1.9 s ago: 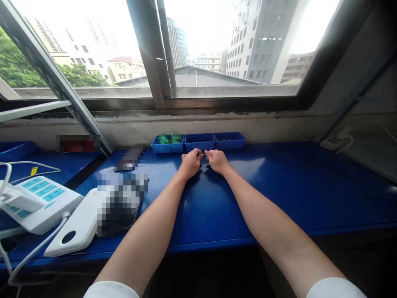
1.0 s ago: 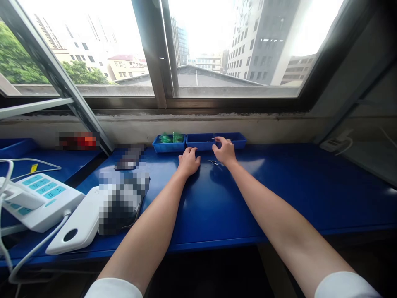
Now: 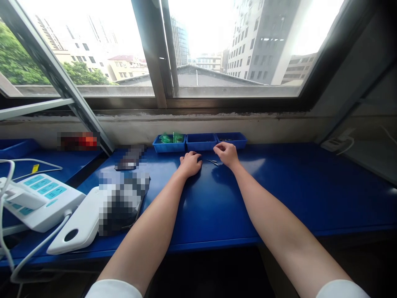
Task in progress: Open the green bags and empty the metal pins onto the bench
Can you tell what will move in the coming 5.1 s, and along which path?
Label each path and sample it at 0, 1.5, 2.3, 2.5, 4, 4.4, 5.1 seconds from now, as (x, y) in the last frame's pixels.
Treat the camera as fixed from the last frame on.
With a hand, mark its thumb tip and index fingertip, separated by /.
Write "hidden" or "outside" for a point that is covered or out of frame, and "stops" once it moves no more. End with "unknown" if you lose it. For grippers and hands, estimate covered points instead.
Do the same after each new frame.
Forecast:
small metal pin: (210, 161) (205, 155) (219, 138) hidden hidden hidden hidden
small metal pin: (215, 163) (215, 163) (215, 163) (215, 163) (207, 156) (205, 156) (223, 140)
right hand: (215, 147)/(214, 149) (208, 152)/(207, 155) (220, 146)/(220, 138) (223, 147)/(228, 132) (208, 152)/(210, 162) (208, 153)/(206, 154) (226, 147)/(224, 139)

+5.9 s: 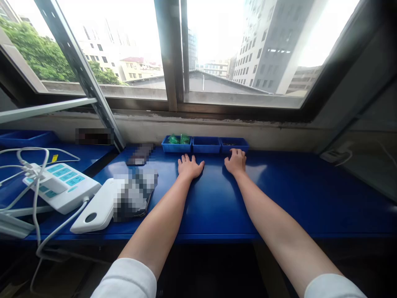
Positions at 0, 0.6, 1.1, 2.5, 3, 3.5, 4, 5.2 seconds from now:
blue plastic bin: (177, 146) (177, 146) (177, 146) (177, 146) (179, 161) (210, 168) (213, 166) (213, 155)
pile of green plastic bags: (179, 140) (179, 140) (179, 140) (178, 141) (181, 157) (211, 163) (214, 163) (214, 161)
left hand: (204, 161)/(193, 156) (194, 173)/(192, 168) (194, 173)/(187, 164) (186, 155)/(178, 146) (178, 142)/(170, 150) (201, 151)/(194, 153) (208, 160)/(198, 162) (203, 170)/(199, 153)
right hand: (228, 158)/(230, 151) (225, 169)/(228, 165) (225, 171)/(227, 165) (214, 173)/(216, 167) (212, 167)/(216, 166) (218, 160)/(223, 163) unknown

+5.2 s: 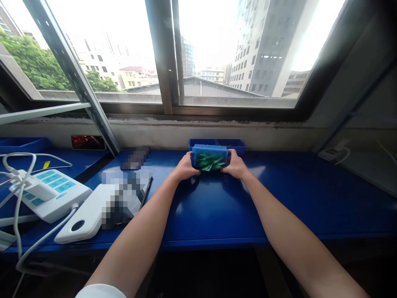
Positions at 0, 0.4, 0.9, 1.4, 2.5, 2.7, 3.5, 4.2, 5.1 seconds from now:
blue plastic bin: (210, 156) (209, 155) (212, 154) (213, 151) (209, 144) (195, 141) (169, 150) (171, 147) (171, 147)
pile of green plastic bags: (210, 161) (209, 170) (212, 174) stops
left hand: (199, 171)/(195, 154) (192, 163)/(192, 159) (193, 167)/(191, 166) (195, 163)/(194, 162) (200, 157)/(199, 153) (190, 151)/(188, 149) (174, 156)/(167, 147) (186, 162)/(181, 149) (192, 161)/(188, 160)
right hand: (222, 170)/(225, 153) (222, 176)/(222, 156) (223, 155)/(227, 162) (224, 154)/(228, 156) (227, 151)/(226, 151) (224, 153)/(223, 148) (223, 155)/(225, 154) (224, 157)/(227, 154) (222, 152)/(225, 165)

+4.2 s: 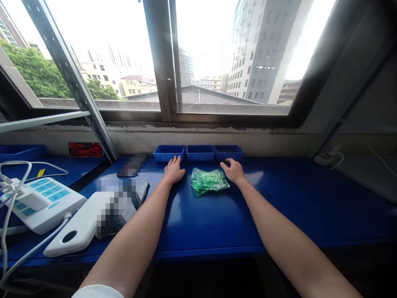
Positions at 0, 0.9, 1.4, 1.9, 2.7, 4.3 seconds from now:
blue plastic bin: (200, 153) (200, 153) (203, 153) (204, 157) (202, 152) (216, 158)
bunch of metal pins: hidden hidden hidden hidden (209, 155) (222, 162)
left hand: (184, 169)/(179, 156) (190, 168)/(186, 166) (189, 163)/(194, 152) (191, 161)/(194, 158) (191, 155)/(187, 152) (217, 193)/(214, 171)
right hand: (221, 163)/(224, 160) (220, 158)/(222, 171) (220, 159)/(224, 173) (221, 159)/(224, 173) (219, 157)/(216, 156) (228, 150)/(227, 152)

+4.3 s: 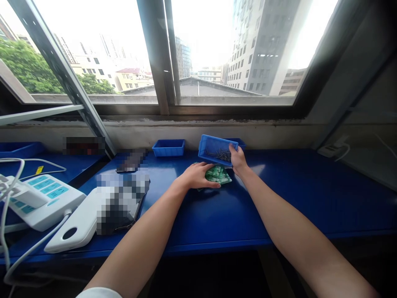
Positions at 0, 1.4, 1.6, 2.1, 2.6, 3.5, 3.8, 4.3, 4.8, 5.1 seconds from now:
blue plastic bin: (218, 151) (211, 150) (213, 150) (214, 146) (211, 148) (203, 153) (208, 146) (211, 147) (197, 146) (198, 146)
bunch of metal pins: (223, 156) (212, 156) (213, 156) (215, 153) (212, 155) (206, 170) stops
left hand: (218, 187)/(215, 165) (204, 164)/(206, 161) (212, 175)/(212, 169) (202, 165)/(205, 159) (203, 167)/(199, 166) (198, 164)/(204, 159) (187, 155)/(193, 152) (196, 158)/(196, 150) (190, 155)/(186, 154) (191, 152)/(187, 150)
right hand: (230, 142)/(229, 145) (220, 156)/(224, 147) (221, 155)/(225, 147) (223, 153)/(226, 146) (221, 155)/(224, 146) (214, 163)/(217, 149) (217, 157)/(222, 143) (227, 144)/(224, 144) (222, 149)/(222, 146) (226, 152)/(225, 151)

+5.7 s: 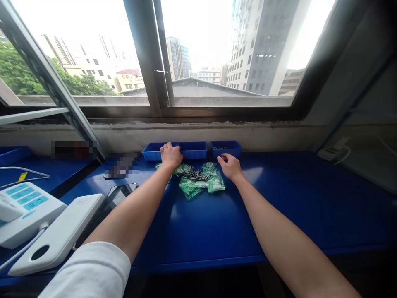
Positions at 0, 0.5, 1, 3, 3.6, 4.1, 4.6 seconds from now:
blue plastic bin: (226, 149) (226, 149) (224, 152) (188, 159) (200, 159) (202, 160) hidden
left hand: (185, 154)/(180, 150) (190, 154)/(183, 143) (175, 163)/(165, 163) (183, 154)/(188, 155) (181, 159)/(182, 157) (185, 168)/(182, 162) (179, 162)/(178, 156)
right hand: (219, 157)/(220, 155) (220, 163)/(223, 150) (224, 162)/(230, 148) (218, 146)/(219, 145) (221, 152)/(220, 151) (222, 156)/(223, 153) unknown

